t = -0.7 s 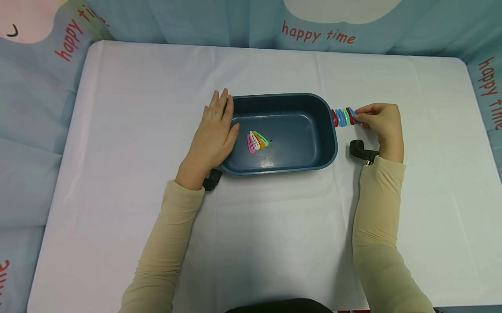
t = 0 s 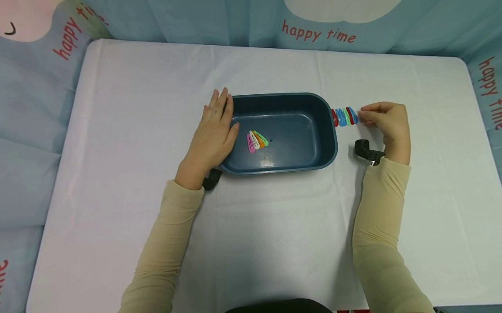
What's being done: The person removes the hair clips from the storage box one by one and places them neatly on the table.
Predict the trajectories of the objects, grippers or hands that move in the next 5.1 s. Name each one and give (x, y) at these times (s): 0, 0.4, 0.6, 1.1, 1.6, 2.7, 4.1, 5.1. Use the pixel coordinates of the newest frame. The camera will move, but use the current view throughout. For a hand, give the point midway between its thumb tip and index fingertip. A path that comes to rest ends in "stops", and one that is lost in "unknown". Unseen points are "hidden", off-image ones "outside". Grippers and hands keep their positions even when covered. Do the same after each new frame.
right hand: (356, 111) (356, 106) (357, 102) (349, 99) (332, 103) (275, 117) (257, 137) (258, 137)

